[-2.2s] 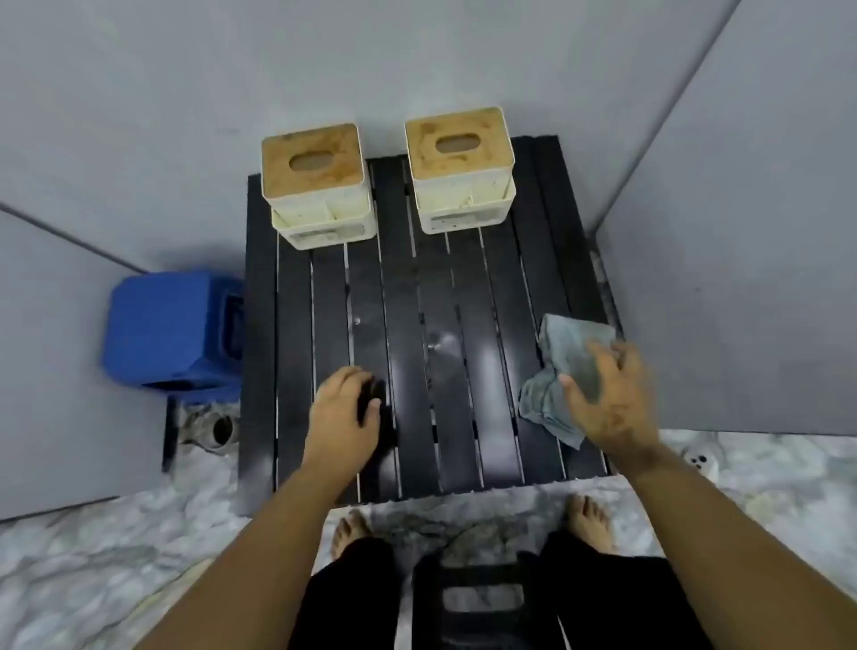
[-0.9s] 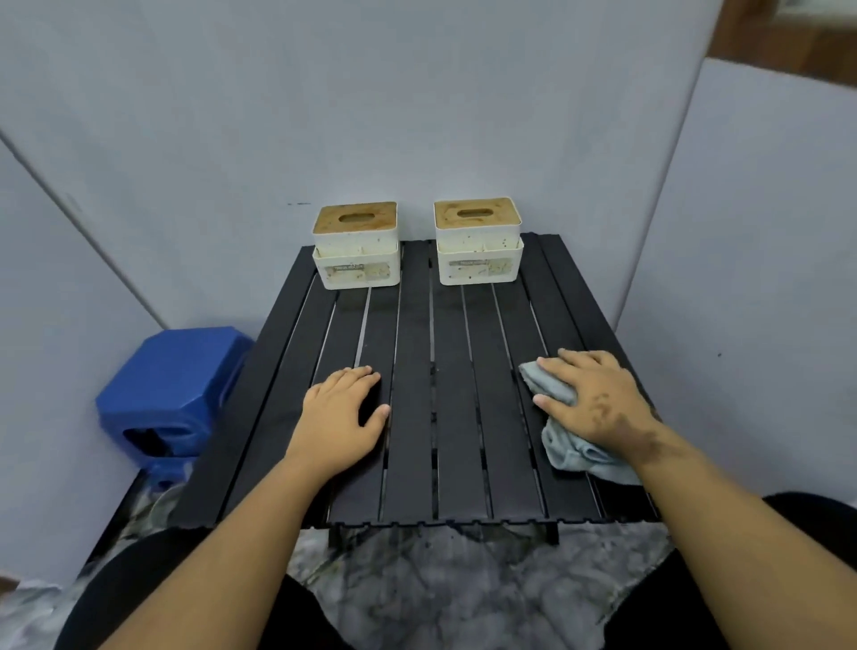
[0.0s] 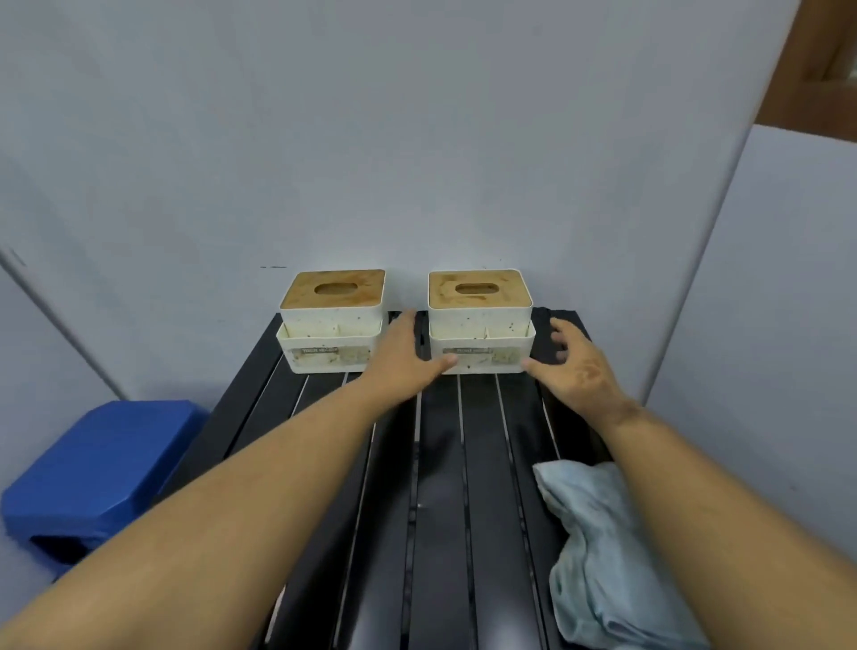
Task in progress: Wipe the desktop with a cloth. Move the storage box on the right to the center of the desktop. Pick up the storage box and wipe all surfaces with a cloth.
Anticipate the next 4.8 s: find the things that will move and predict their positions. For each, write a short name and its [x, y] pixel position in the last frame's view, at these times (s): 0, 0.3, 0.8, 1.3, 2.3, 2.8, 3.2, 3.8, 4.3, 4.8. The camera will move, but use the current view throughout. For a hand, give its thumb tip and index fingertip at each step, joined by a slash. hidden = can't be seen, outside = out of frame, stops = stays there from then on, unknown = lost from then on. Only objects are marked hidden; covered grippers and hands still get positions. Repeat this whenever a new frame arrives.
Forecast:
white storage box with wooden lid: [481, 322] [482, 319] [460, 379] [436, 460] [438, 464] [444, 463] [444, 466] [422, 470] [413, 469] [424, 484]
light blue cloth: [613, 556] [613, 556] [613, 556] [613, 556] [595, 562] [594, 564] [591, 561] [526, 597] [522, 547] [541, 608]
left hand: [457, 357]/[426, 317] [473, 350]/[447, 302] [445, 421]/[419, 348] [408, 544]/[377, 451] [408, 553]/[362, 422] [424, 555]/[417, 424] [426, 560]/[421, 429] [399, 609]/[382, 471] [380, 599]/[364, 459] [388, 607]/[383, 459]
right hand: [520, 366]/[553, 323] [509, 353]/[520, 311] [493, 431]/[509, 368] [477, 553]/[501, 461] [566, 556]/[585, 486] [558, 552]/[579, 485] [574, 531]/[572, 482] [523, 518]/[510, 457] [499, 482]/[478, 434] [529, 515]/[508, 460]

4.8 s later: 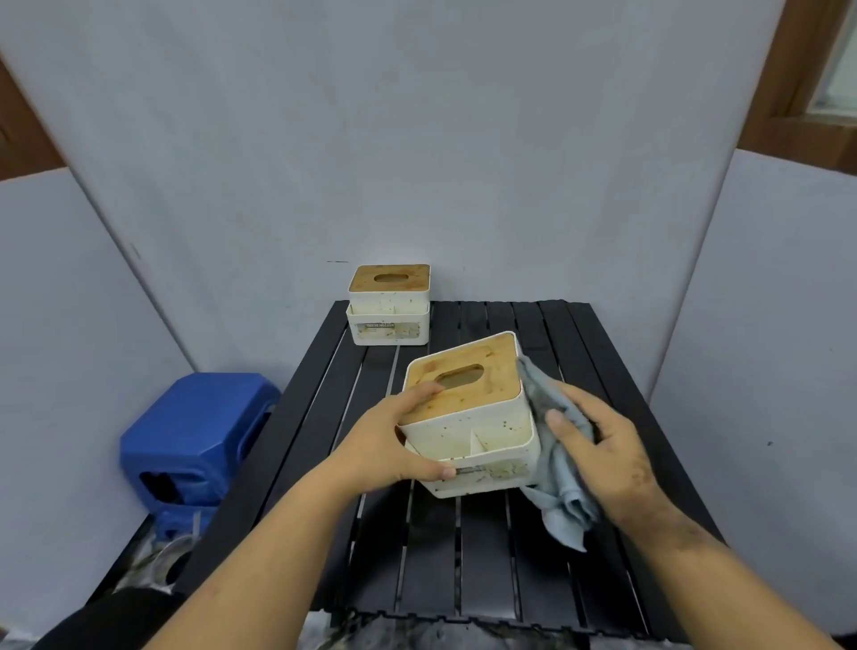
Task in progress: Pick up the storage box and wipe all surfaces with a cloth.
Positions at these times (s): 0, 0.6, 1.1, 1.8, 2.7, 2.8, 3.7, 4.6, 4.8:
white storage box with wooden lid: [470, 415] [452, 410] [440, 397] [439, 408] [432, 399] [431, 399] [429, 397] [458, 452] [464, 455]
light blue cloth: [560, 458] [535, 465] [504, 396] [478, 390] [469, 419] [452, 418] [462, 439] [527, 490] [536, 492]
left hand: [454, 473]/[446, 385] [424, 481]/[420, 398] [427, 460]/[411, 379] [440, 455]/[441, 352] [422, 446]/[426, 352] [419, 444]/[424, 355] [428, 438]/[419, 349] [452, 522]/[508, 426] [450, 518]/[489, 404]
right hand: [551, 413]/[537, 376] [522, 415]/[515, 381] [483, 361]/[474, 330] [468, 353]/[462, 317] [470, 391]/[464, 354] [447, 407]/[436, 366] [469, 401]/[459, 364] [529, 448]/[530, 404] [530, 444]/[528, 404]

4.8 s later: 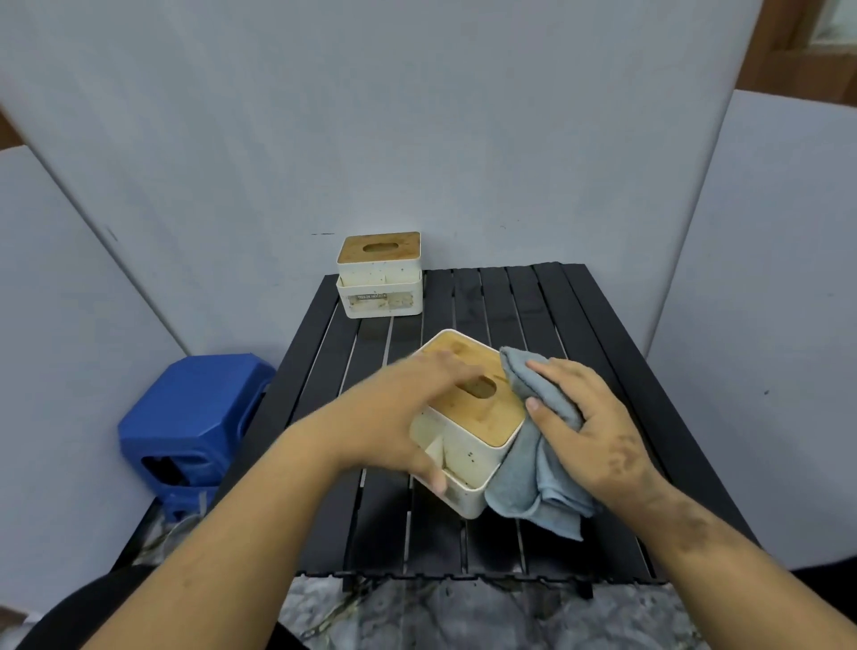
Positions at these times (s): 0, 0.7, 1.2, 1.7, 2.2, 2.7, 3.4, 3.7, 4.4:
white storage box with wooden lid: [463, 418] [455, 422] [448, 424] [451, 430] [454, 426] [463, 421] [462, 424] [475, 422] [478, 427]
light blue cloth: [537, 449] [536, 435] [485, 430] [479, 413] [500, 431] [507, 451] [546, 432] [569, 433] [486, 372]
left hand: [451, 481]/[486, 366] [434, 427]/[427, 377] [434, 427]/[427, 382] [438, 427]/[430, 383] [437, 428]/[434, 387] [439, 428]/[435, 386] [441, 412]/[443, 363] [447, 419]/[450, 373] [454, 412]/[452, 369]
right hand: [529, 403]/[526, 364] [503, 405]/[487, 376] [430, 400]/[413, 390] [429, 387]/[413, 373] [447, 405]/[431, 384] [477, 430]/[462, 404] [521, 408]/[504, 373] [545, 398]/[526, 369] [447, 345]/[436, 338]

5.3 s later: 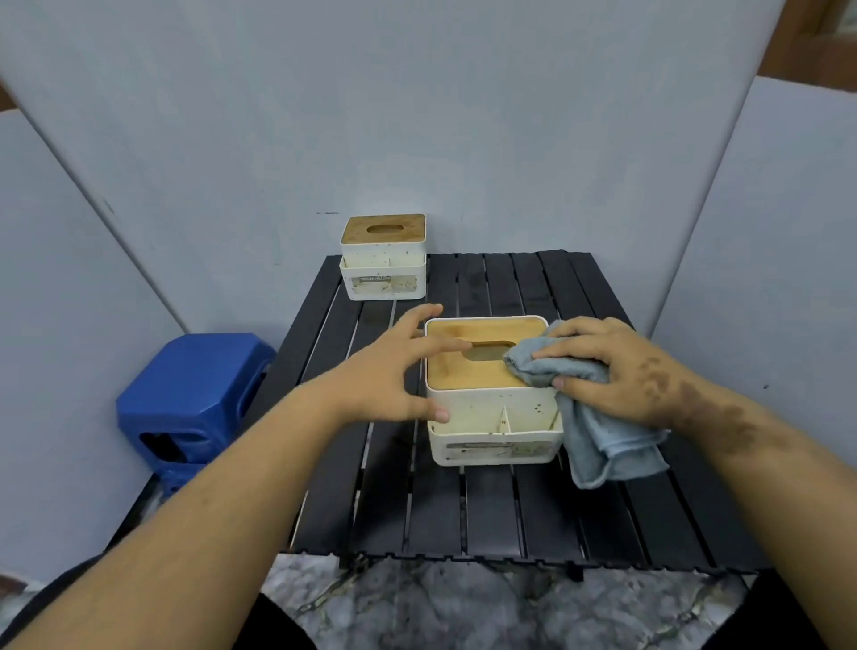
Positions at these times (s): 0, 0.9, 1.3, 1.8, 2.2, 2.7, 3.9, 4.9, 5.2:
white storage box with wooden lid: [493, 390] [487, 390] [484, 389] [485, 377] [484, 385] [480, 392] [521, 384] [527, 396] [528, 388]
light blue cloth: [589, 413] [571, 396] [543, 427] [513, 432] [552, 362] [510, 357] [517, 436] [626, 434] [615, 412]
left hand: [451, 418]/[471, 349] [466, 418]/[475, 366] [478, 425]/[478, 358] [478, 421]/[476, 356] [477, 415]/[475, 361] [428, 393]/[429, 364] [458, 401]/[459, 371] [564, 384]/[561, 329] [533, 380]/[543, 333]
right hand: [555, 387]/[525, 363] [537, 357]/[521, 335] [513, 401]/[494, 374] [487, 413]/[469, 394] [508, 327]/[491, 319] [464, 329]/[448, 316] [503, 430]/[480, 402] [625, 393]/[623, 360] [613, 379]/[613, 334]

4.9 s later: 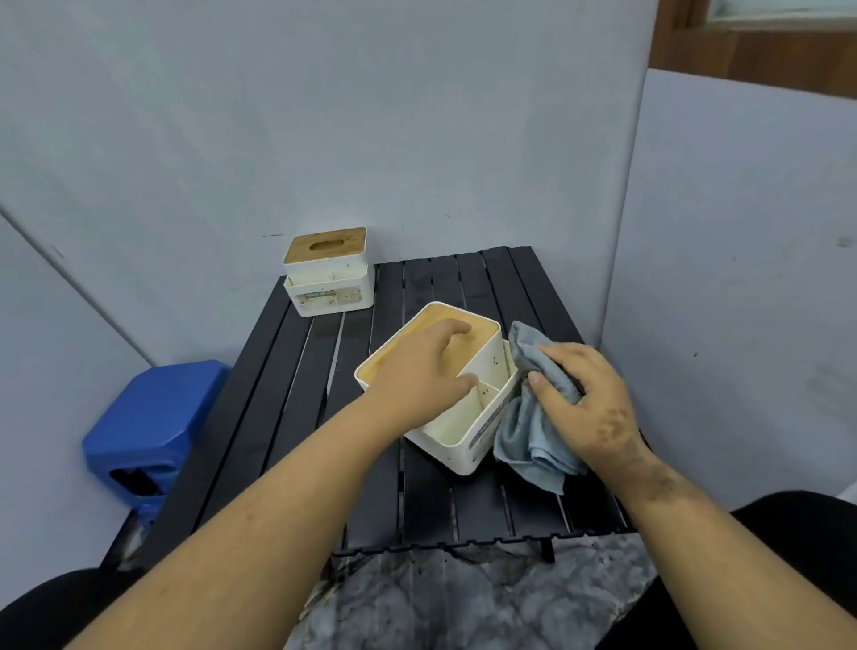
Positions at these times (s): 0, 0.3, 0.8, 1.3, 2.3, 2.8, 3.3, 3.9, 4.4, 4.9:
white storage box with wooden lid: [446, 389] [435, 381] [401, 368] [376, 367] [358, 401] [360, 404] [357, 413] [357, 399] [373, 398] [392, 385]
light blue cloth: [536, 413] [509, 394] [412, 432] [391, 382] [402, 420] [408, 390] [412, 387] [385, 434] [434, 391] [433, 375]
left hand: [477, 373]/[472, 322] [440, 373]/[443, 328] [378, 377]/[368, 323] [351, 362]/[338, 317] [334, 358]/[340, 323] [324, 363]/[345, 335] [328, 364]/[351, 337] [327, 356]/[343, 323] [346, 357]/[350, 323] [371, 346]/[363, 317]
right hand: [533, 375]/[526, 345] [505, 363]/[503, 322] [403, 449]/[406, 394] [378, 385]/[376, 341] [369, 376]/[342, 349] [374, 354]/[343, 333] [370, 345]/[340, 322] [373, 389]/[349, 356] [409, 338]/[387, 319] [428, 319]/[415, 289]

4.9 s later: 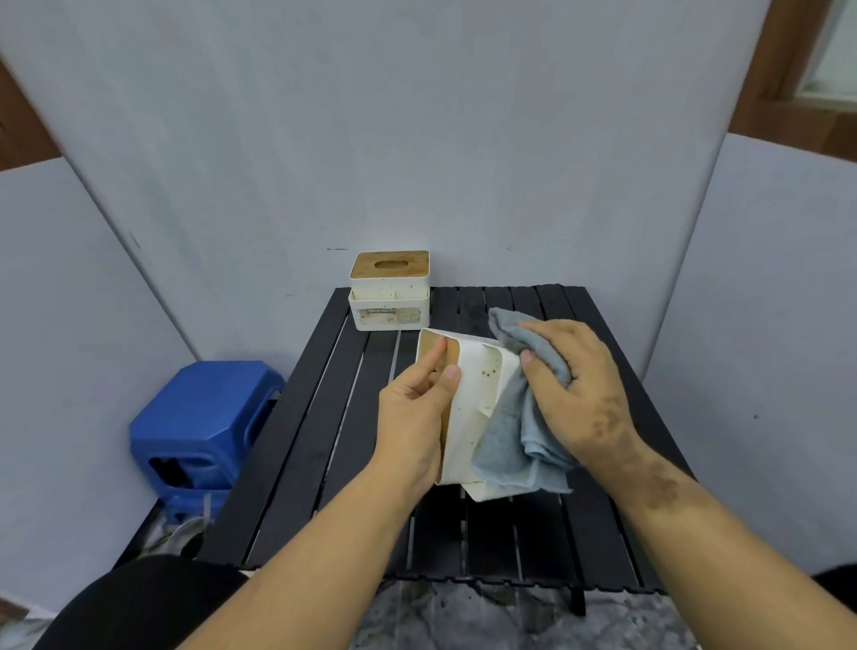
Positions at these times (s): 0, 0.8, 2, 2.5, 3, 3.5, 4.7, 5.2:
white storage box with wooden lid: [474, 413] [465, 400] [460, 390] [455, 397] [459, 388] [464, 395] [469, 386] [472, 385]
light blue cloth: [526, 409] [505, 394] [491, 453] [486, 423] [503, 436] [538, 425] [510, 426] [506, 426]
left hand: [459, 372]/[449, 342] [452, 383]/[436, 342] [427, 371]/[436, 351] [441, 413]/[428, 356] [475, 425]/[424, 367] [419, 399]/[404, 332] [468, 436]/[440, 341] [473, 438]/[442, 344]
right hand: [527, 353]/[513, 323] [485, 345]/[480, 304] [493, 440]/[489, 392] [481, 377]/[459, 351] [500, 412]/[496, 367] [536, 409]/[513, 369] [509, 376]/[517, 360] [500, 381]/[502, 364]

